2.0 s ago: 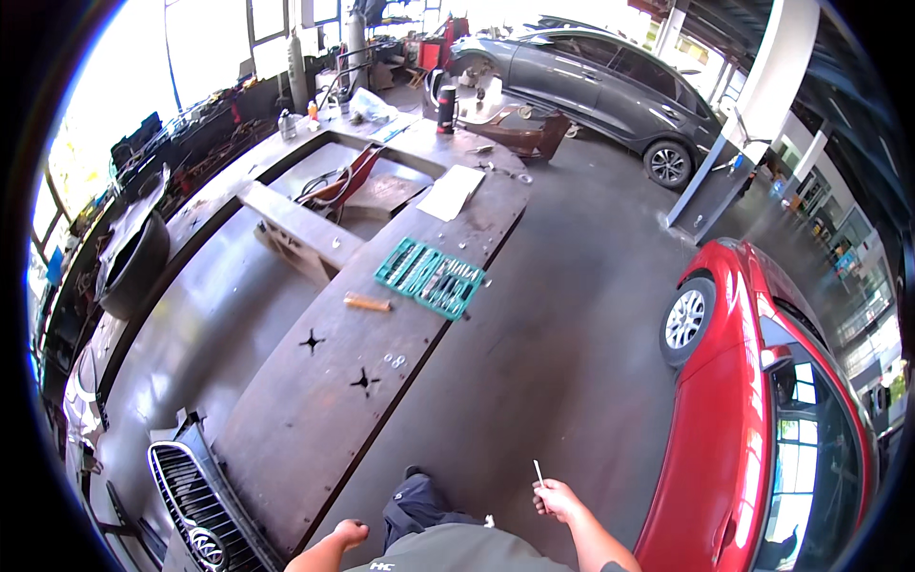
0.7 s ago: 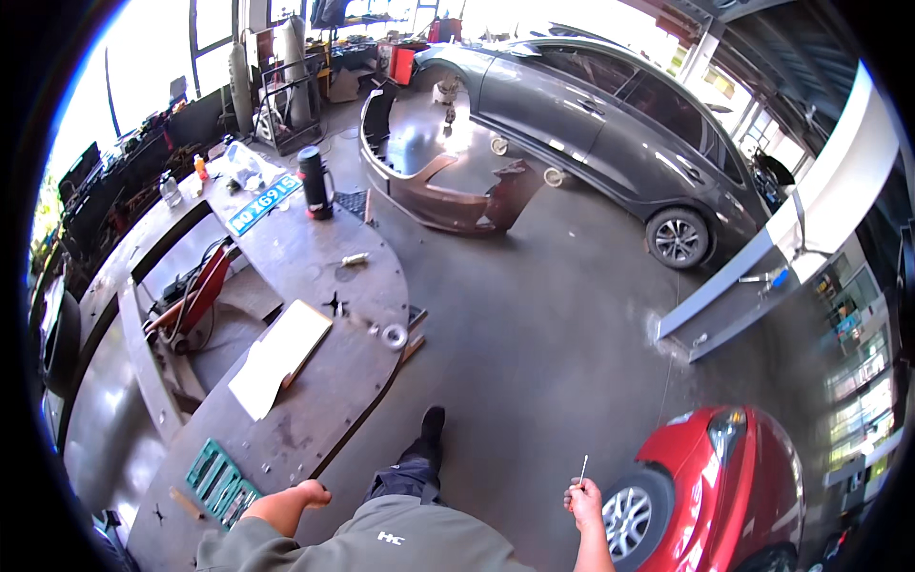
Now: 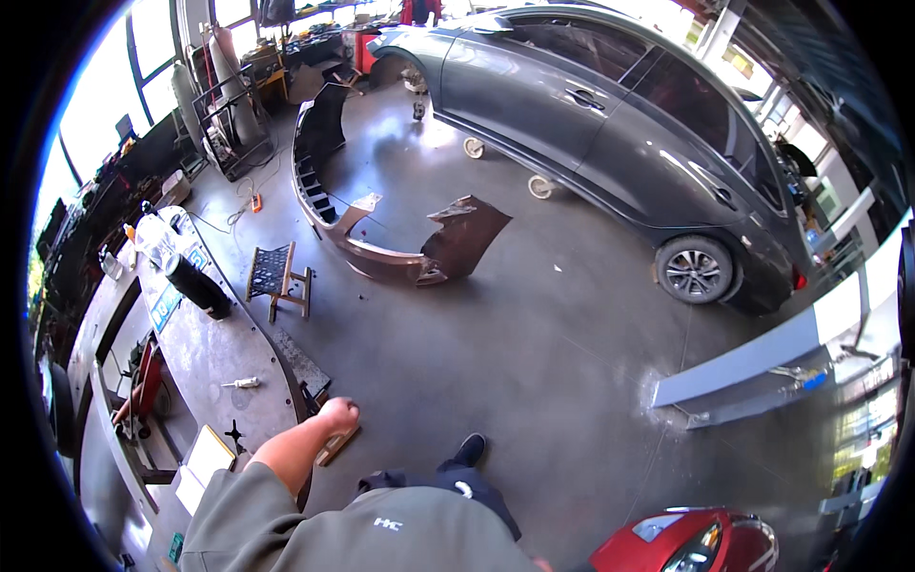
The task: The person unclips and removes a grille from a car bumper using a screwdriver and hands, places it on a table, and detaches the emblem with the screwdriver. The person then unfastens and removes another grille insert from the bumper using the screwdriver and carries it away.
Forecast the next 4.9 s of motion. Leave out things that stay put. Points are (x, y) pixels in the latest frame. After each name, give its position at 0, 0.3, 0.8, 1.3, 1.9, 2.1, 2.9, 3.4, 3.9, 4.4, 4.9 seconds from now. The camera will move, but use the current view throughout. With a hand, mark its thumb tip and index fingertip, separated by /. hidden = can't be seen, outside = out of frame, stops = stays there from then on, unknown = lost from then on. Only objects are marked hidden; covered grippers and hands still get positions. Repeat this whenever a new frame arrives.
screwdriver with red and black handle: (588, 465) (625, 368) (621, 237) (609, 161) (537, 114) (513, 118) (557, 155) (559, 186) (566, 209) (583, 245) (614, 186)
brown car bumper with dark inner side: (326, 229) (326, 229) (326, 229) (334, 194) (332, 204) (335, 210) (350, 200) (404, 199) (427, 207) (396, 244) (386, 259)
left hand: (356, 410)/(355, 412) (398, 398)/(394, 402) (494, 216)/(493, 220) (495, 207)/(496, 226) (503, 229)/(505, 241) (503, 234)/(506, 243) (530, 242)/(530, 248) (575, 229)/(571, 235) (608, 251)/(609, 252) (541, 343)/(541, 346) (563, 323)/(560, 332)
right hand: (522, 556)/(520, 554) (617, 382)/(617, 377) (621, 310)/(620, 309) (607, 167)/(607, 168) (539, 118)/(541, 120) (518, 122)/(521, 124) (561, 156)/(562, 159) (561, 192)/(559, 195) (564, 212)/(561, 213) (592, 244)/(585, 249) (616, 190)/(616, 192)

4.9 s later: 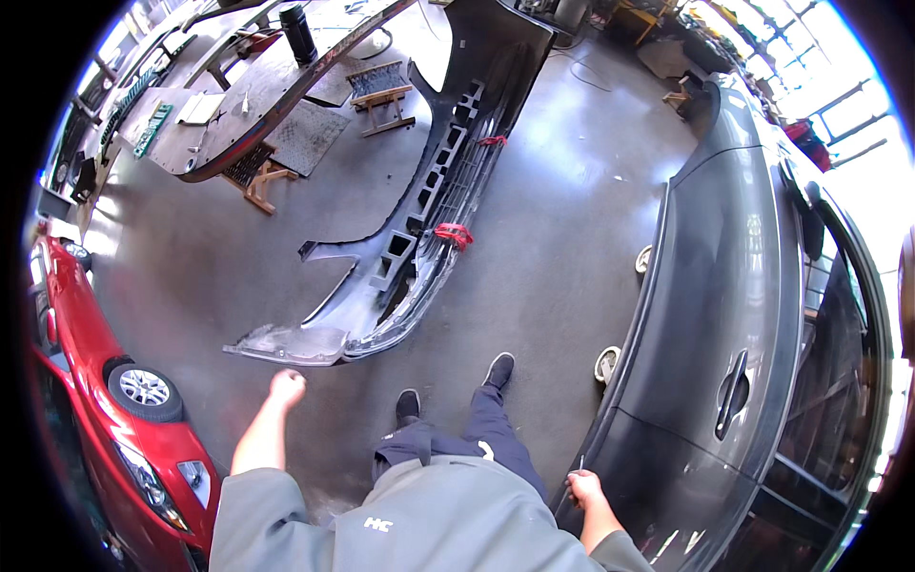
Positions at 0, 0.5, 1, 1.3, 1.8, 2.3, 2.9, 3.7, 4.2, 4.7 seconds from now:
screwdriver with red and black handle: (579, 470) (619, 339) (648, 291) (629, 239) (537, 173) (466, 363) (583, 330) (548, 189) (518, 158) (481, 172)
left hand: (298, 376)/(297, 375) (408, 376)/(405, 375) (460, 261)/(460, 262) (444, 328)/(443, 326) (411, 382)/(409, 379) (387, 348)/(387, 358) (374, 345)/(371, 352) (421, 310)/(414, 317) (443, 279)/(446, 285) (429, 297)/(439, 308)
right hand: (571, 474)/(568, 475) (615, 345)/(611, 345) (645, 295)/(642, 298) (629, 242)/(633, 245) (538, 181)/(536, 181) (468, 357)/(462, 361) (577, 335)/(572, 335) (547, 193)/(540, 195) (525, 160)/(520, 168) (487, 176)/(485, 181)

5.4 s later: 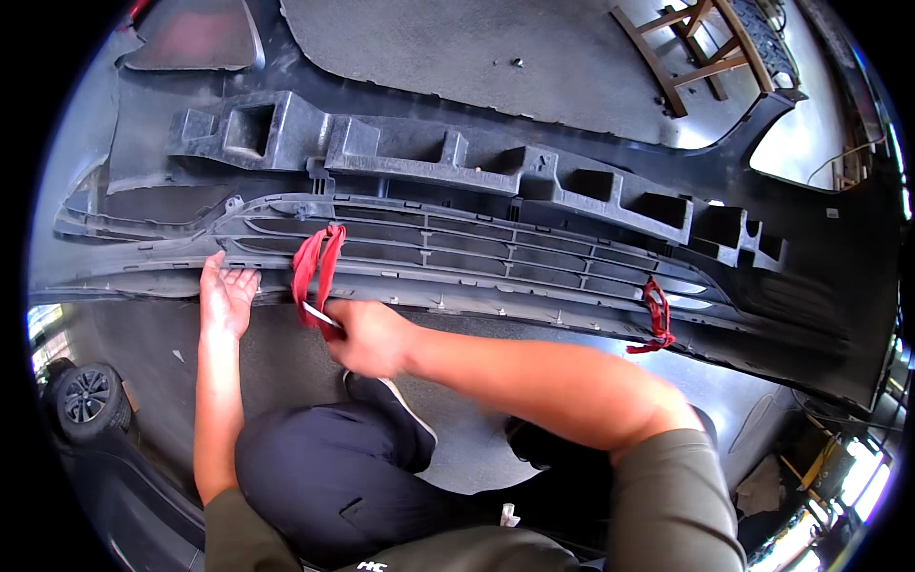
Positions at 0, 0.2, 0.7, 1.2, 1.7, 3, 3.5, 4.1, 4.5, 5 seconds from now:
screwdriver with red and black handle: (329, 319) (470, 392) (470, 356) (536, 330) (530, 312) (515, 291) (517, 278) (532, 290) (503, 277) (470, 272)
long dark slatted grille insert: (508, 250) (505, 255) (513, 256) (515, 252) (500, 256) (501, 253) (504, 241) (495, 238) (493, 236) (460, 231)
wide red ribbon: (319, 269) (334, 256) stops
left hand: (212, 250)/(231, 254) (207, 253)/(221, 256) (190, 249)/(215, 248) (194, 253)/(227, 234) (208, 242)/(230, 224) (221, 242)/(242, 219) (218, 248)/(243, 220) (215, 248)/(246, 218) (221, 239)/(247, 215) (210, 255)/(250, 219)
right hand: (339, 342)/(334, 328) (483, 396)/(463, 374) (490, 355)/(471, 325) (548, 342)/(534, 315) (529, 316)/(516, 295) (532, 295)/(507, 281) (537, 283)/(508, 275) (548, 289)/(523, 280) (518, 277)/(497, 270) (506, 260)/(487, 259)

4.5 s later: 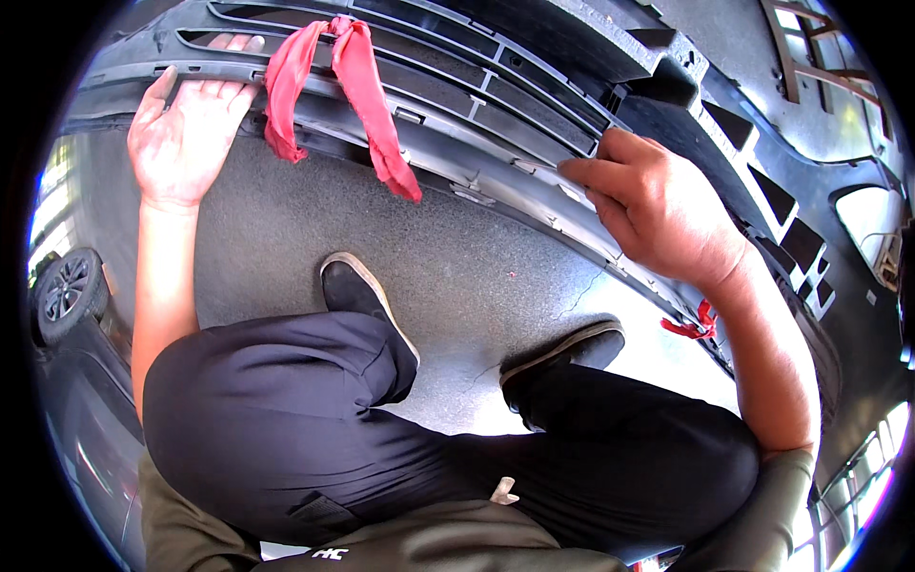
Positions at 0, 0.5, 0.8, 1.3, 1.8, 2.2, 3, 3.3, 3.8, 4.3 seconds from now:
screwdriver with red and black handle: (583, 186) (540, 163) (561, 179) (632, 227) (642, 228) (623, 214) (716, 256) (714, 282) (702, 271) (698, 289)
long dark slatted grille insert: (579, 129) (535, 106) (574, 124) (589, 151) (566, 144) (566, 145) (552, 151) (548, 147) (552, 148) (550, 156)
left hand: (181, 59)/(233, 37) (161, 82)/(231, 34) (174, 62)/(229, 37) (172, 58)/(216, 42) (173, 61)/(212, 46) (170, 60)/(211, 44) (158, 79)/(199, 49) (174, 56)/(207, 37) (178, 50)/(207, 34) (173, 60)/(202, 38)
right hand: (605, 193)/(578, 173) (600, 162)/(570, 153) (603, 193)/(574, 172) (641, 242)/(621, 219) (672, 241)/(651, 229) (669, 230)/(647, 221) (724, 272)/(709, 252) (719, 293)/(709, 278) (716, 285)/(704, 270) (696, 300)/(689, 282)

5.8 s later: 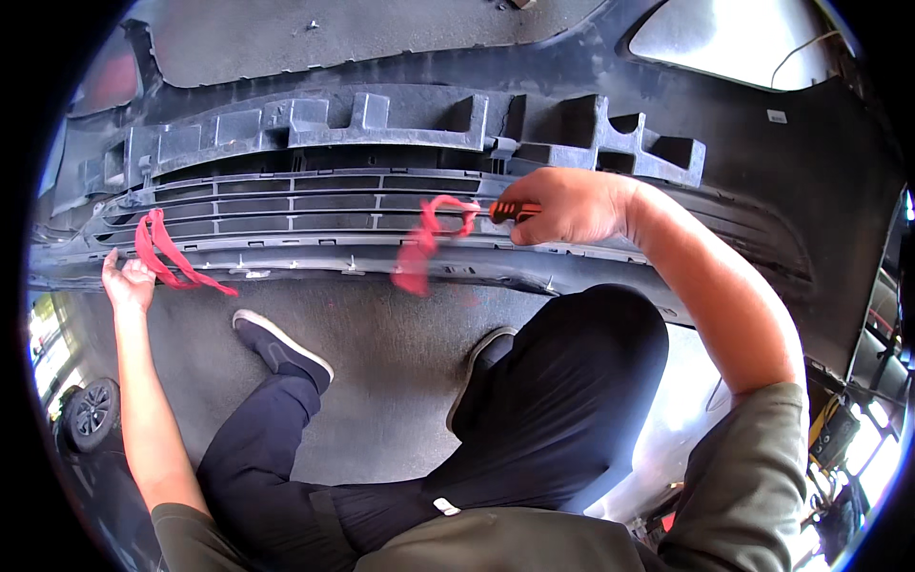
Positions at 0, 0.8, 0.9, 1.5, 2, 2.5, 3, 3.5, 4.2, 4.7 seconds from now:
screwdriver with red and black handle: (500, 210) (546, 239) (544, 241) (531, 238) (524, 236) (547, 236) (555, 249) (543, 250) (612, 253) (602, 243)
long dark slatted grille insert: (293, 207) (296, 209) (296, 211) (295, 209) (294, 208) (300, 210) (300, 209) (285, 213) (267, 208) (268, 209)
thin knotted red ribbon: (433, 236) (426, 198) stops
left hand: (112, 253)/(131, 250) (135, 250)/(156, 242) (137, 248)/(159, 238) (139, 248)/(150, 226) (135, 247)/(148, 224) (138, 243)/(146, 219) (146, 254)/(153, 226) (147, 257)/(154, 232) (139, 236)/(142, 214) (140, 233)/(138, 213)
right hand: (506, 236)/(515, 225) (554, 250)/(561, 232) (556, 251)/(563, 237) (540, 243)/(555, 240) (535, 239)/(548, 236) (548, 244)/(562, 238) (552, 260)/(567, 269) (538, 253)/(551, 264) (617, 262)/(613, 253) (610, 252)/(608, 244)

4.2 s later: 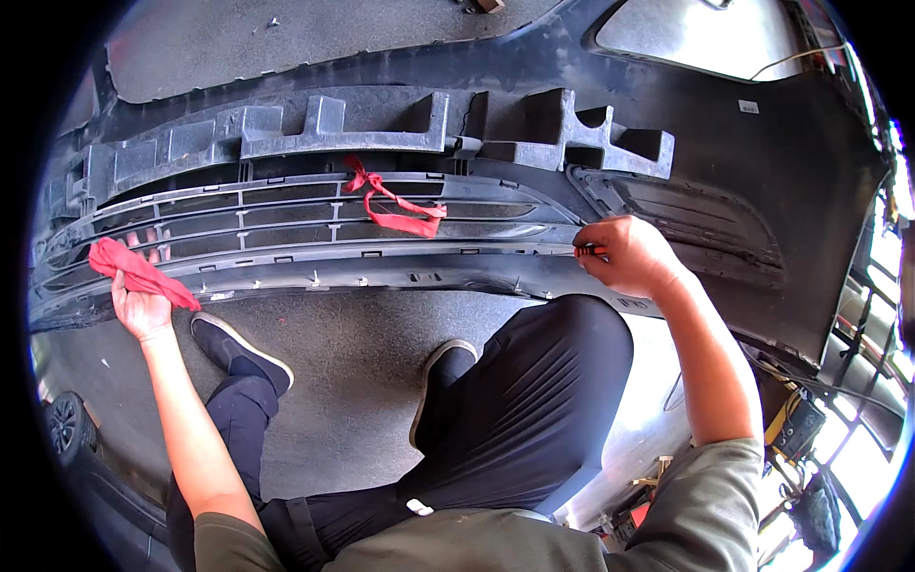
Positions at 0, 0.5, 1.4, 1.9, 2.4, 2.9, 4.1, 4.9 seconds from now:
screwdriver with red and black handle: (583, 250) (572, 241) (656, 234) (634, 249) (631, 239) (626, 249) (593, 252) (588, 246)
long dark slatted grille insert: (242, 223) (242, 224) (206, 231) (189, 237) (201, 229) (191, 234) (214, 230) (210, 229)
wide red ribbon: (134, 270) (135, 270) (97, 304) (105, 302) (108, 287) (87, 318) (98, 324) (96, 321)
left hand: (120, 262)/(121, 239) (121, 259)/(118, 238) (85, 297)/(86, 269) (83, 292)/(84, 270) (86, 280)/(92, 253) (62, 315)/(68, 281) (65, 323)/(74, 288) (64, 319)/(66, 290)
right hand: (588, 259)/(584, 249) (581, 249)/(579, 240) (656, 245)/(653, 237) (638, 259)/(636, 251) (637, 248)/(632, 237) (627, 252)/(627, 255) (599, 255)/(594, 253) (598, 253)/(593, 255)

